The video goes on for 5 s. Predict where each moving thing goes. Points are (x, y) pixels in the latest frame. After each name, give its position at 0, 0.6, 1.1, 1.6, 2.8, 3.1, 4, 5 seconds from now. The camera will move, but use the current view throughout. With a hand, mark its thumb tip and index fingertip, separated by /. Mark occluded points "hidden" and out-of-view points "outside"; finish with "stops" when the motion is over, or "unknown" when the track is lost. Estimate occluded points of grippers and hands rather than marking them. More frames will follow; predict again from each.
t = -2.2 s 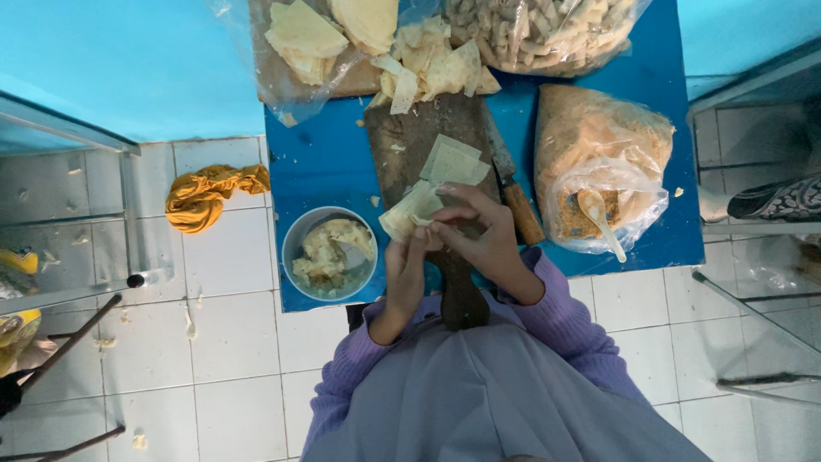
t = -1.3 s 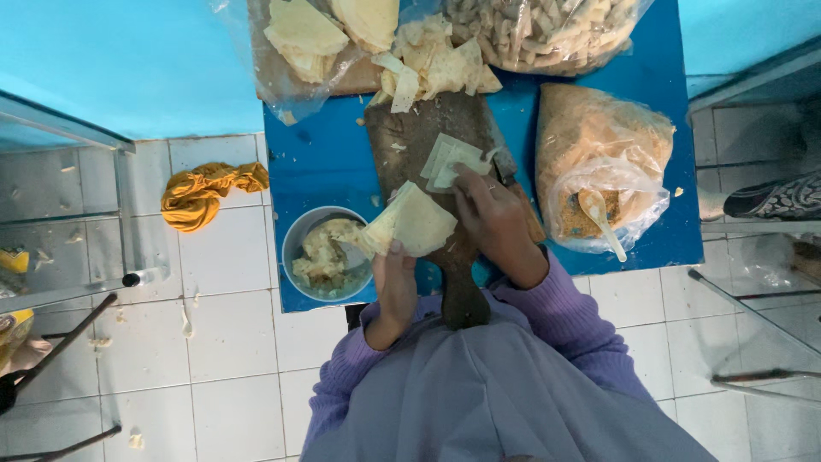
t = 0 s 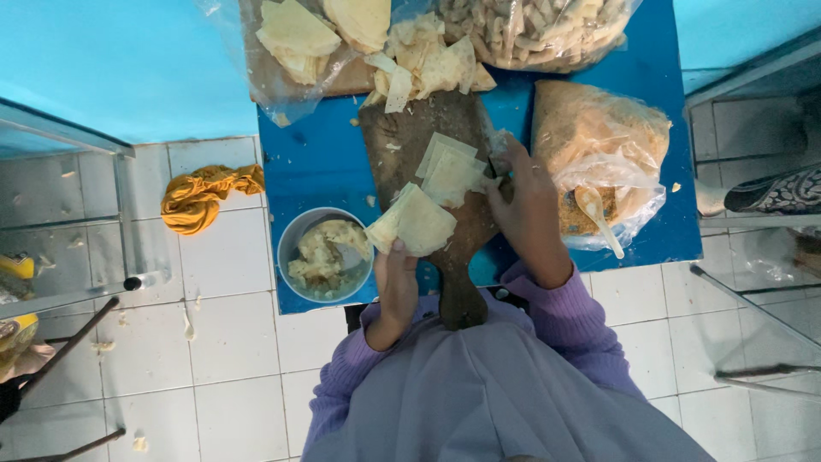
left hand: (395, 241)/(406, 219) (404, 244)/(420, 229) (409, 242)/(429, 246) (383, 246)/(388, 208) (424, 243)/(433, 227) (405, 244)/(403, 212) (399, 250)/(421, 237) (411, 246)/(422, 239)
right hand: (489, 179)/(505, 133) (438, 235)/(448, 199) (439, 242)/(446, 199) (514, 177)/(524, 165) (439, 233)/(452, 203) (501, 188)/(515, 166) (442, 254)/(457, 227) (470, 224)/(482, 195)

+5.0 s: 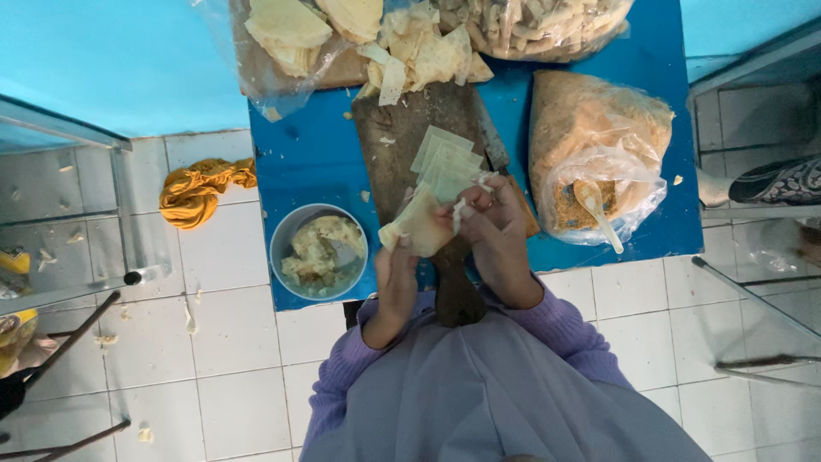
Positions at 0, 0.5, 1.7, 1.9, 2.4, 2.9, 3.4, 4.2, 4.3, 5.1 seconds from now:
stack of pale yellow pastry wrappers: (418, 222) (409, 225) (402, 230) (403, 231) (401, 232) (400, 233) (423, 230) (398, 235) (395, 236) (410, 233)
left hand: (405, 237)/(417, 230) (390, 242)/(397, 202) (382, 246)/(387, 211) (384, 245)/(387, 210) (380, 246)/(384, 210) (380, 246)/(386, 205) (399, 246)/(420, 228) (379, 248)/(381, 212) (376, 248)/(379, 209) (389, 240)/(402, 209)
right hand: (465, 213)/(476, 184) (449, 266)/(457, 234) (477, 221)/(461, 206) (475, 232)/(465, 214) (482, 222)/(483, 202) (476, 203)/(478, 168) (435, 254)/(449, 226) (495, 215)/(502, 201) (475, 233)/(476, 219) (456, 251)/(465, 216)

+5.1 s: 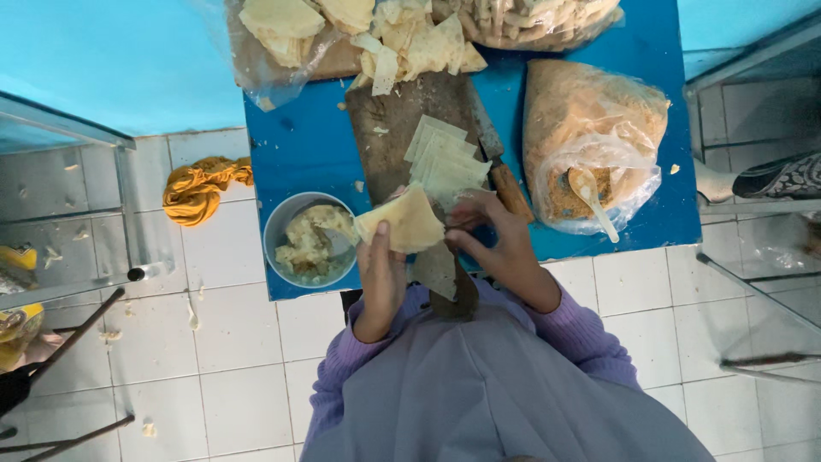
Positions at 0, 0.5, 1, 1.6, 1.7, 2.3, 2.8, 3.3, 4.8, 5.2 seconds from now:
stack of pale yellow pastry wrappers: (403, 219) (379, 241) (378, 237) (379, 238) (377, 237) (380, 235) (396, 232) (414, 221) (380, 234) (417, 221)
torn thin pastry wrapper: (439, 263) (444, 233) (459, 215) (427, 69) (420, 64) stops
left hand: (381, 226)/(395, 196) (356, 252)/(363, 215) (354, 249)/(360, 212) (355, 249)/(364, 212) (353, 249)/(362, 214) (357, 249)/(365, 213) (373, 242)/(384, 206) (399, 240)/(414, 208) (359, 241)/(365, 210) (396, 241)/(412, 209)
right hand: (448, 237)/(457, 202) (459, 228)/(463, 201) (486, 196)/(481, 166) (485, 148)/(492, 104) (475, 187)/(477, 145) (485, 181)/(488, 156) (447, 218)/(448, 193) (423, 246)/(436, 219) (459, 228)/(459, 215) (435, 250)/(449, 230)

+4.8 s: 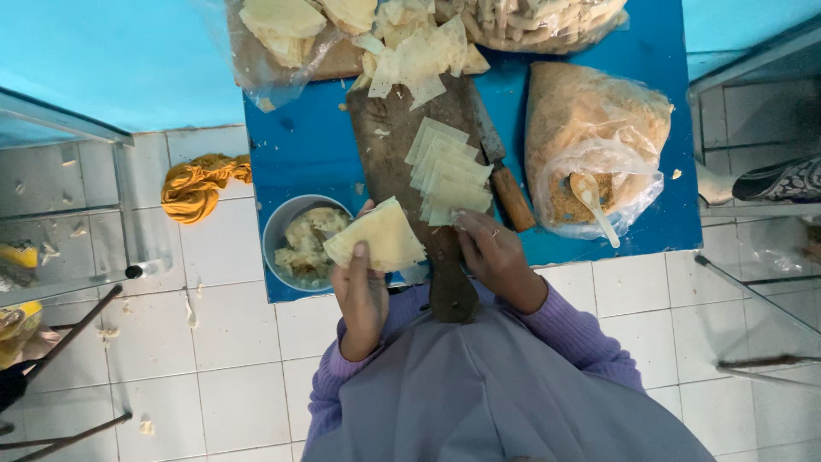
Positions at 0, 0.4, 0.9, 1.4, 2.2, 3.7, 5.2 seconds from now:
stack of pale yellow pastry wrappers: (378, 237) (416, 225) (413, 233) (373, 236) (434, 220) (391, 109) (391, 109)
pale blue bowl of paste: (310, 243) (310, 243) (310, 243) (310, 243) (310, 243) (352, 239) (327, 231)
small metal spreader: (332, 242) (332, 242) (332, 242) (332, 242) (332, 242) (357, 237) (354, 234)
left hand: (358, 244)/(364, 212) (395, 244)/(412, 212) (387, 239)/(407, 215) (343, 248)/(350, 211) (395, 245)/(370, 210) (395, 252)/(332, 253) (426, 272)/(394, 252)
right hand: (459, 232)/(459, 218) (434, 254)/(448, 235) (476, 209)/(490, 177) (464, 236)/(461, 224) (443, 221)/(450, 159) (398, 251)/(380, 238) (493, 204)/(455, 193)

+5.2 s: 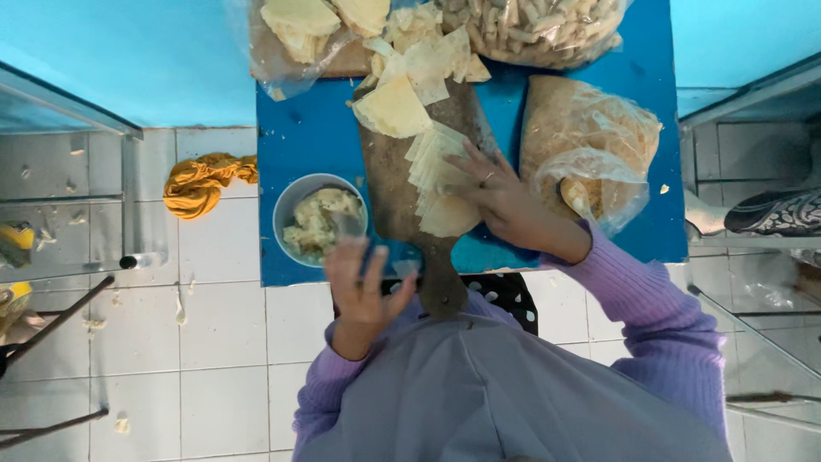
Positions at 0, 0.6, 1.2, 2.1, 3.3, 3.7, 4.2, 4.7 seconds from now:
white plastic spoon: (581, 205) hidden hidden hidden hidden hidden (568, 200) (596, 193)
left hand: (414, 266)/(382, 240) (447, 241)/(440, 208) (445, 240)/(440, 210) (431, 173)/(417, 138) (434, 190)/(428, 156) (430, 182)/(425, 153) (431, 173)/(418, 149) (432, 228)/(412, 219)
right hand: (484, 206)/(448, 192) (475, 203)/(452, 174) (468, 191)/(438, 164) (460, 145)/(432, 131) (465, 122)/(439, 91) (571, 172)/(542, 125) (561, 218)/(596, 184) (616, 208)/(657, 187)

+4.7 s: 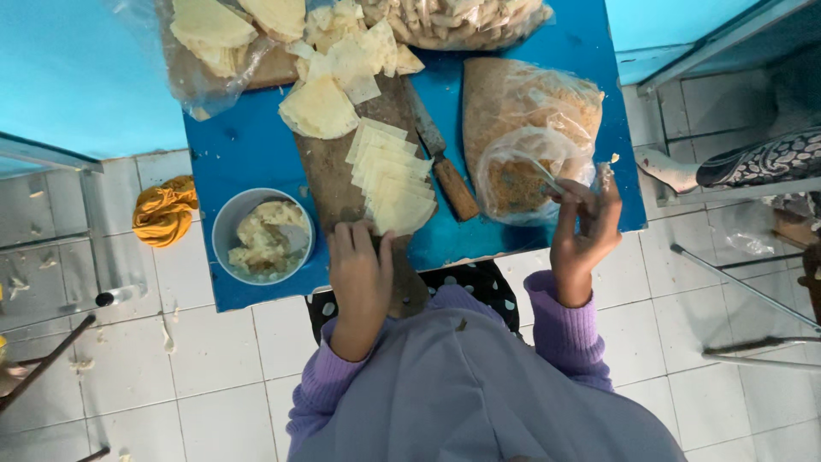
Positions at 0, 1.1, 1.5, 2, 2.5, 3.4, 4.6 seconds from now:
white plastic spoon: (549, 177) (431, 213) (432, 223) (534, 196) (507, 200) stops
left hand: (391, 233)/(369, 228) (374, 234)/(371, 229) (383, 233)/(378, 228) (391, 233)/(391, 223) (395, 237)/(395, 225) (400, 249)/(393, 228) (383, 230)/(388, 216)
right hand: (571, 191)/(605, 165) (477, 211)/(496, 182) (475, 251)/(491, 252) (504, 209)/(538, 194) (424, 227)/(441, 195) (417, 244)/(411, 213) (406, 222)/(397, 185)

